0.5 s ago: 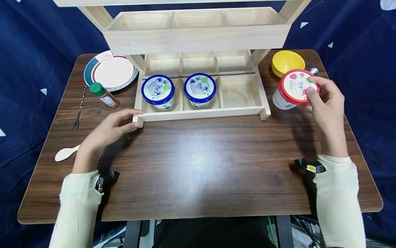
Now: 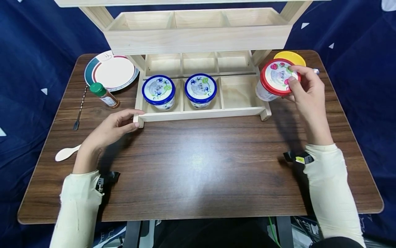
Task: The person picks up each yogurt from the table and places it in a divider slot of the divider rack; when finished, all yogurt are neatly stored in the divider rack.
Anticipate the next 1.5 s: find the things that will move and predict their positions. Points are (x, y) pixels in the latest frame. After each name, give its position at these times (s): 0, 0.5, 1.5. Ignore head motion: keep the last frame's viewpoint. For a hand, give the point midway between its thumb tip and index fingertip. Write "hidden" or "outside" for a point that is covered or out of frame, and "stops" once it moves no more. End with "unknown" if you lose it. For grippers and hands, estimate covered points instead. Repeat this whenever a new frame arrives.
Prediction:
red-lidded yogurt cup: (277, 80) (256, 80) (240, 87)
right hand: (284, 72) (261, 71) (243, 79)

